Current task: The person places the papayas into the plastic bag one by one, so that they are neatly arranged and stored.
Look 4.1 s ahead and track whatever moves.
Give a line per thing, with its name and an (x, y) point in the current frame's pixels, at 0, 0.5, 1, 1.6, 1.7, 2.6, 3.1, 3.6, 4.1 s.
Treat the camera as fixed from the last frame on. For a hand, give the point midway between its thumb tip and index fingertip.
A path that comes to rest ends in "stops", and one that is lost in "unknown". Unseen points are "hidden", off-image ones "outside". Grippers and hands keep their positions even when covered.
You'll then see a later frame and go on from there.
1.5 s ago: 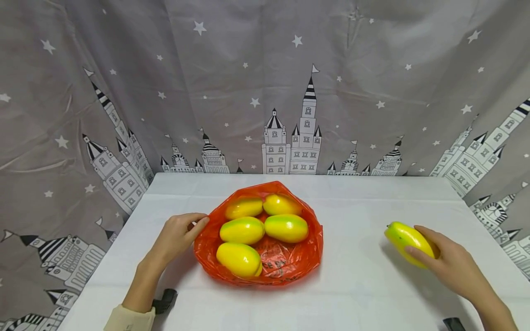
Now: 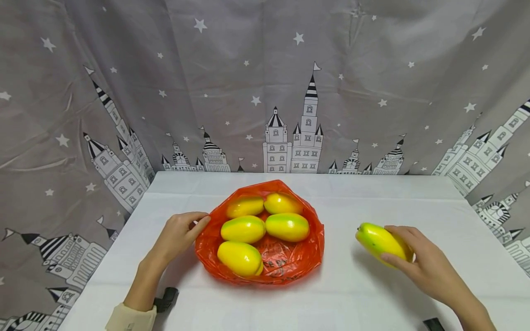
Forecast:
yellow-green papaya: (384, 244) (368, 240) (337, 242) (313, 245) (308, 244) (291, 250) (284, 252) stops
right hand: (372, 242) (358, 238) (326, 240) (301, 241) (296, 241) (280, 248) (274, 248) stops

